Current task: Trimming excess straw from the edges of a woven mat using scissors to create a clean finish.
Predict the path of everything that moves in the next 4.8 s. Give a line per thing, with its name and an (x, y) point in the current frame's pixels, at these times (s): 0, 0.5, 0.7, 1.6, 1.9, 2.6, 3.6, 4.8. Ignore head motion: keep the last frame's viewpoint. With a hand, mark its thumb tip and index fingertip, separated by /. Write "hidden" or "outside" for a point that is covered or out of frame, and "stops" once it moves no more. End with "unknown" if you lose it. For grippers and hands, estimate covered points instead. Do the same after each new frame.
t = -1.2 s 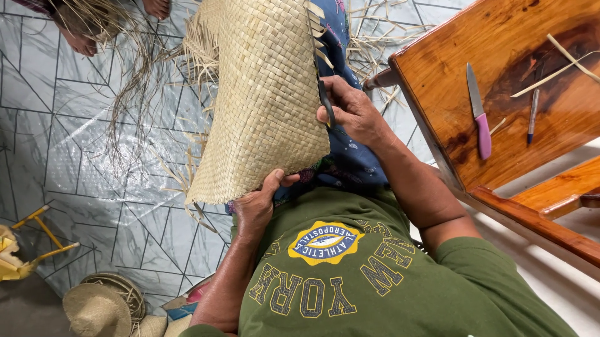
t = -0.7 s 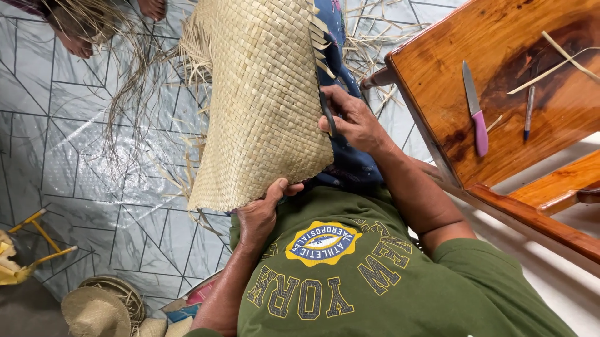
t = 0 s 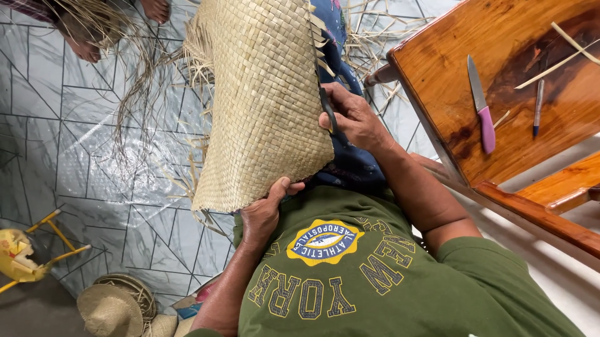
black-handled scissors: (322, 92) (322, 90) (321, 90) (319, 91) (318, 91) (320, 86) (321, 83) (320, 78)
right hand: (317, 118)/(312, 99) (317, 115)/(311, 97) (316, 115)/(311, 97) (313, 115)/(309, 98) (313, 115)/(309, 97) (315, 111)/(310, 91) (316, 109)/(311, 90) (316, 104)/(310, 87)

